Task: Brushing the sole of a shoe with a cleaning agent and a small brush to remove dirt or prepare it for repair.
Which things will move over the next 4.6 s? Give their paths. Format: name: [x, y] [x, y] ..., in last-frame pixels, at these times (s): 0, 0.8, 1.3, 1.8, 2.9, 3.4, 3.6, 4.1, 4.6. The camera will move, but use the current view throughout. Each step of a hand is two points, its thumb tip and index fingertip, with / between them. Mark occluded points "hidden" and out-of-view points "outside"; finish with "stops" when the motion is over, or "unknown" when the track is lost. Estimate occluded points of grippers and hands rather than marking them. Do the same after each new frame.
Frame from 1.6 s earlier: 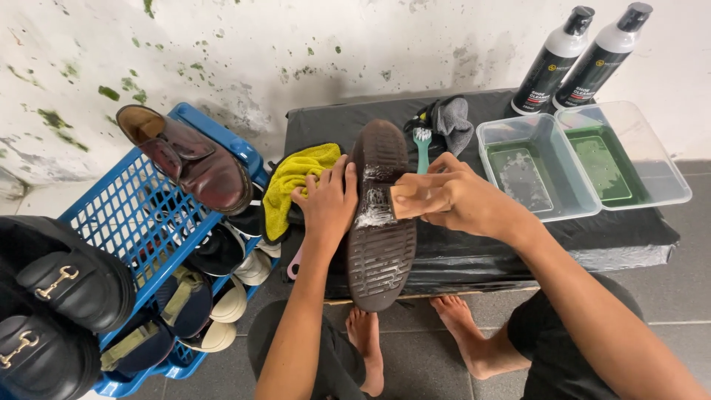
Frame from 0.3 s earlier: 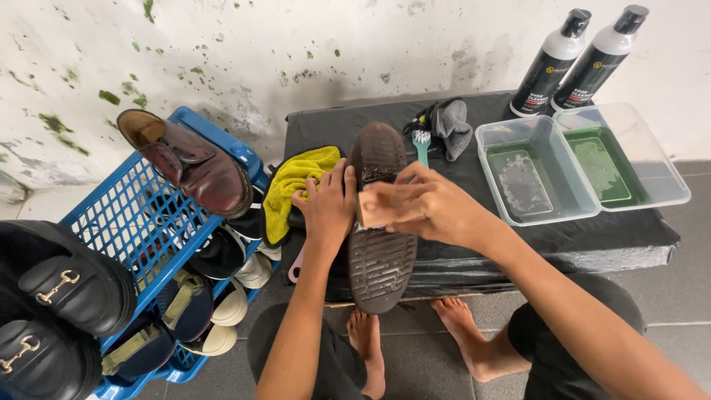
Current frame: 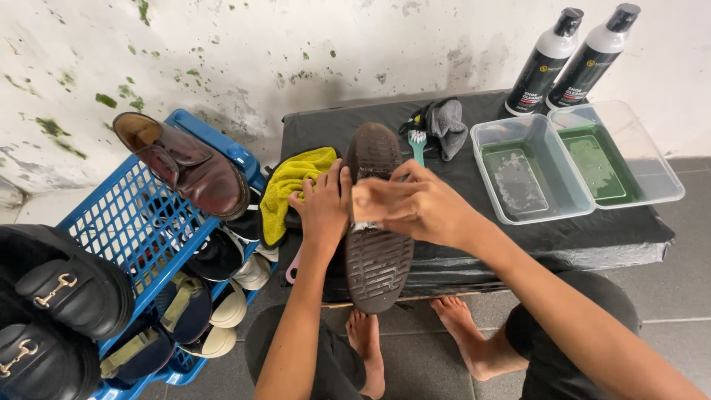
small wooden scrub brush: [372, 202] [384, 180] [389, 205] [392, 186] [406, 201] [412, 186] [413, 193] [410, 183] [412, 203]
right hand: [379, 215]/[377, 216] [388, 197]/[377, 188] [394, 228]/[389, 215] [397, 206]/[386, 191] [411, 219]/[401, 207] [422, 196]/[408, 196] [416, 206]/[401, 205] [416, 201]/[411, 196] [413, 221]/[402, 219]

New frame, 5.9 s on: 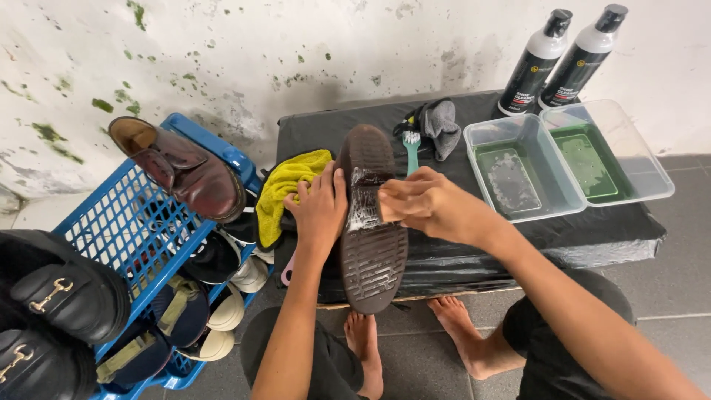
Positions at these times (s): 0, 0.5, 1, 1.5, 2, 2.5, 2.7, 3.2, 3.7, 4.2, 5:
small wooden scrub brush: [398, 203] [371, 212] [366, 218] [372, 209] [374, 212] [381, 205] [375, 185] [375, 208] [378, 184] [366, 209] [370, 181]
right hand: [394, 223]/[377, 210] [367, 232]/[360, 222] [367, 234]/[361, 230] [370, 229]/[367, 222] [381, 236]/[366, 230] [381, 226]/[372, 221] [370, 203]/[363, 196] [367, 229]/[356, 219] [377, 201]/[365, 192] [367, 231]/[349, 227] [380, 194]/[365, 191]

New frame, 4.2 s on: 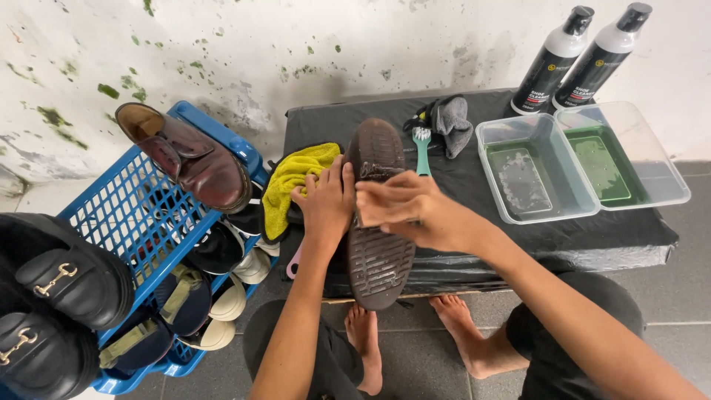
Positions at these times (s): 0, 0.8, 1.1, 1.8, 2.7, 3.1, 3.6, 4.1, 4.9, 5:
small wooden scrub brush: [377, 206] [382, 177] [392, 170] [403, 180] [393, 196] [394, 195] [400, 184] [394, 196] [411, 197] [409, 194]
right hand: [377, 227]/[359, 223] [391, 190]/[376, 187] [396, 188]/[387, 178] [403, 200]/[393, 185] [395, 215]/[369, 194] [400, 219]/[374, 200] [407, 202]/[391, 186] [396, 209]/[384, 198] [418, 219]/[399, 200] [422, 216]/[401, 199]

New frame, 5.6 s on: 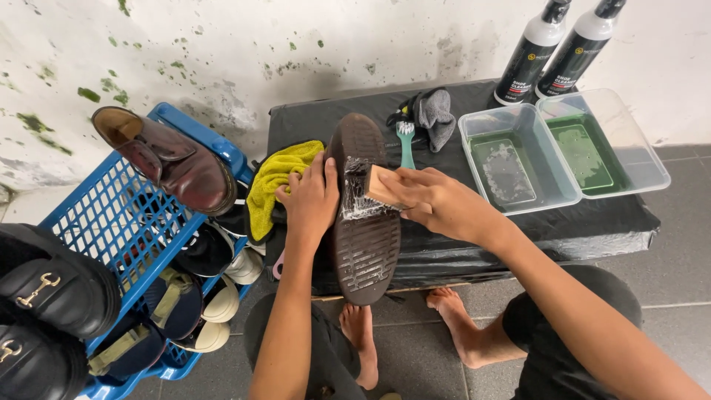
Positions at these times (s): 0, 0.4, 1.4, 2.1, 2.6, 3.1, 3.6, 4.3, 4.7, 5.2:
small wooden scrub brush: [388, 188] [386, 175] [388, 189] [375, 198] [368, 206] [385, 196] [390, 191] [391, 193] [385, 188] [381, 179]
right hand: [403, 214]/[380, 186] [397, 198]/[380, 170] [404, 209]/[386, 195] [387, 218]/[390, 215] [380, 231]/[382, 226] [399, 222]/[405, 222] [398, 215]/[385, 195] [394, 220]/[401, 214] [390, 212]/[386, 196] [386, 197]/[366, 174]

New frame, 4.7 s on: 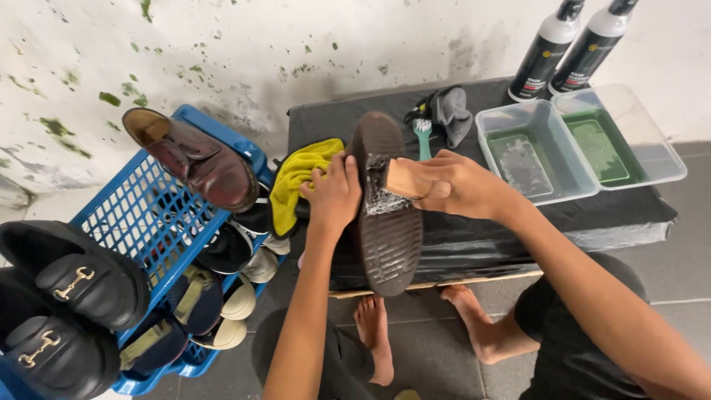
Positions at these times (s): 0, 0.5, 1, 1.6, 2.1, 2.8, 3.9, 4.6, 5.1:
small wooden scrub brush: [410, 180] [406, 172] [397, 184] [395, 184] [397, 166] [397, 187] [394, 177] [392, 177] [389, 190]
right hand: [415, 203]/[411, 187] [410, 189]/[391, 167] [403, 199]/[389, 185] [401, 203]/[386, 182] [403, 181]/[387, 167] [401, 210]/[387, 192] [400, 193]/[382, 175] [398, 193]/[381, 180] [394, 205]/[376, 191]

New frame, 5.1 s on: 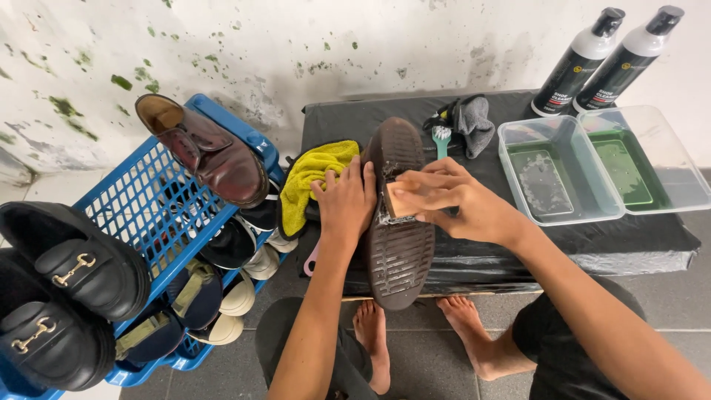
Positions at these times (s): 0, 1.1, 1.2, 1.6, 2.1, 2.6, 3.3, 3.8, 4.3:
small wooden scrub brush: [408, 199] [414, 185] [412, 194] [414, 183] [410, 185] [401, 188] [398, 182] [388, 206] [399, 186]
right hand: [411, 214]/[394, 199] [423, 205]/[399, 184] [423, 210]/[399, 192] [423, 201]/[402, 184] [416, 204]/[402, 186] [401, 206]/[394, 191] [399, 199]/[394, 183] [390, 218]/[383, 203] [399, 201]/[391, 188]

